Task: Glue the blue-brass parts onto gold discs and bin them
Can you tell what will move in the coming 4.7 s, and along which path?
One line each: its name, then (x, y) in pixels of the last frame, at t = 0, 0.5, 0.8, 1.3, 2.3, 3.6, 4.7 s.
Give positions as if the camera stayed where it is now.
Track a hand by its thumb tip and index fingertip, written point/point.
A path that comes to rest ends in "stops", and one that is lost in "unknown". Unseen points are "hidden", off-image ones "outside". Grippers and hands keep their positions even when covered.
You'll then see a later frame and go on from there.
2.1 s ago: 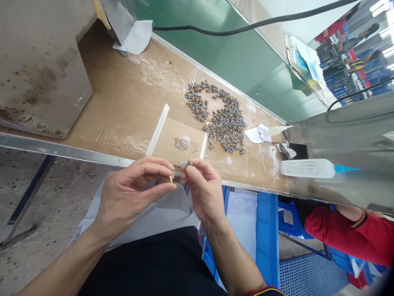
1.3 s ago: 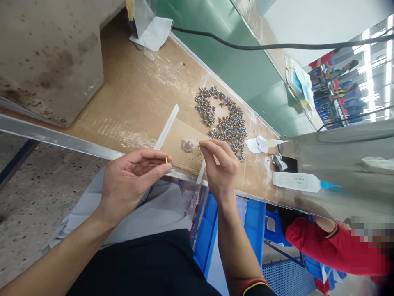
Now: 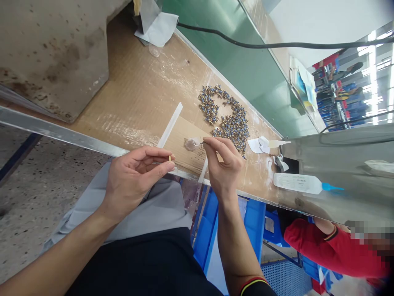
small gold disc: (170, 158) (170, 158) (170, 158) (170, 159) (170, 158) (190, 170) (192, 175)
blue-brass part: (201, 143) (201, 140) (202, 144) (200, 143) (204, 143) (203, 171) (199, 174)
left hand: (176, 164)/(170, 155) (176, 165)/(171, 155) (177, 165)/(172, 155) (177, 165)/(171, 155) (177, 165)/(172, 155) (191, 170)/(190, 163) (194, 168)/(193, 170)
right hand: (209, 144)/(201, 140) (209, 140)/(201, 138) (211, 144)/(203, 141) (208, 143)/(200, 142) (213, 143)/(206, 139) (209, 171)/(209, 168) (204, 173)/(204, 170)

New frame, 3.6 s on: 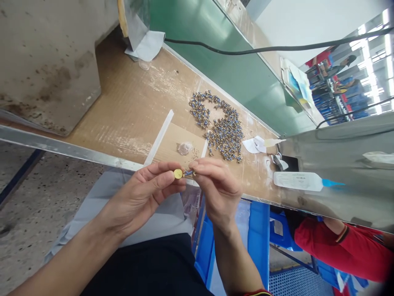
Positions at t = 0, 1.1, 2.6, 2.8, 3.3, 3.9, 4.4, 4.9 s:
small gold disc: (178, 173) (178, 178) (180, 179) (181, 175) (186, 176) (186, 176) (182, 180) (184, 184)
blue-brass part: (189, 173) (185, 177) (185, 178) (185, 177) (188, 180) (189, 180) (184, 184) (187, 193)
left hand: (178, 173)/(179, 167) (180, 171)/(181, 173) (185, 171)/(183, 179) (183, 175)/(184, 173) (192, 182)/(192, 173) (189, 181)/(186, 179) (185, 185)/(182, 187) (187, 189)/(185, 190)
right hand: (196, 173)/(194, 171) (191, 176)/(188, 172) (195, 178)/(189, 176) (196, 179)/(188, 176) (193, 189)/(194, 185) (191, 191)/(192, 189) (186, 200)/(187, 195) (187, 186)/(186, 183)

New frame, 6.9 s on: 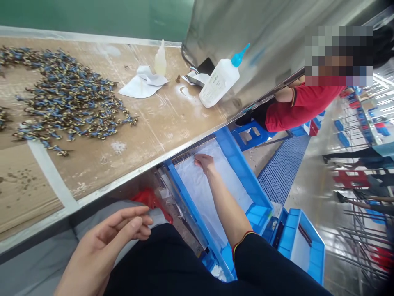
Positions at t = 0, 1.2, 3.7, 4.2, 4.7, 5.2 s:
left hand: (146, 215)/(147, 211) (105, 225)/(125, 227) unknown
right hand: (195, 150)/(195, 152) (157, 145)/(158, 146) (63, 166)/(59, 175) (64, 168)/(51, 168) outside outside

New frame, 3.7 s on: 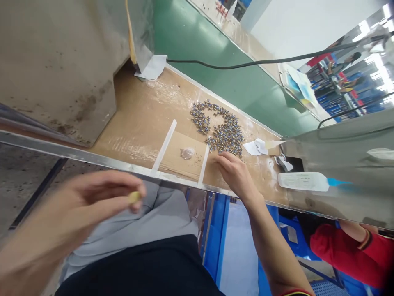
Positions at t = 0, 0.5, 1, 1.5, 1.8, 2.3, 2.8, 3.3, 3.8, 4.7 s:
small gold disc: (134, 197) (174, 177) (176, 171) (175, 170) (175, 170) (175, 170) (175, 170) (175, 170) (176, 171) (182, 176)
blue-brass part: hidden hidden (201, 153) (191, 151) (191, 151) (191, 152) (194, 152) (196, 151) (202, 153) (187, 174)
left hand: (136, 197)/(136, 186) (175, 178)/(176, 172) (177, 171)/(179, 166) (177, 168)/(179, 165) (177, 168)/(179, 165) (176, 168)/(179, 166) (176, 169)/(179, 166) (176, 169)/(179, 166) (177, 169)/(179, 166) (184, 175)/(184, 171)
right hand: (218, 163)/(210, 163) (218, 164)/(214, 160) (206, 154)/(203, 152) (199, 151)/(190, 151) (199, 151)/(189, 151) (199, 151)/(190, 153) (202, 152)/(193, 149) (204, 151)/(196, 149) (208, 153)/(202, 150) (195, 175)/(190, 172)

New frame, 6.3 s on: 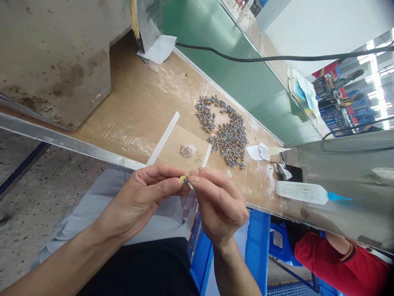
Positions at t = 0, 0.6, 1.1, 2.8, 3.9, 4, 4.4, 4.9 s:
small gold disc: (183, 179) (191, 178) (191, 181) (224, 219) hidden hidden hidden hidden
blue-brass part: (187, 181) (192, 181) (191, 186) (224, 221) hidden hidden hidden hidden
left hand: (186, 180)/(185, 175) (193, 183)/(192, 175) (187, 187)/(187, 176) (225, 218)/(218, 203) (220, 219)/(209, 212) (220, 218)/(209, 211) (217, 216)/(207, 210) (205, 214)/(197, 209)
right hand: (198, 183)/(189, 181) (198, 192)/(196, 185) unknown

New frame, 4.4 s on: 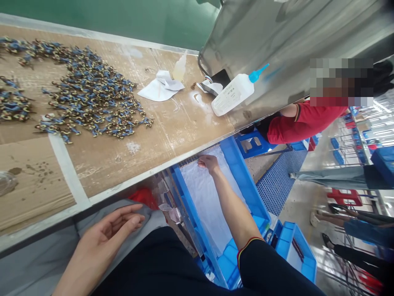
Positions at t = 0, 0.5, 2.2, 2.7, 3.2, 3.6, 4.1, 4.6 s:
left hand: (143, 212)/(142, 207) (131, 220)/(137, 212) unknown
right hand: (198, 153)/(199, 154) (213, 143)/(209, 148) unknown

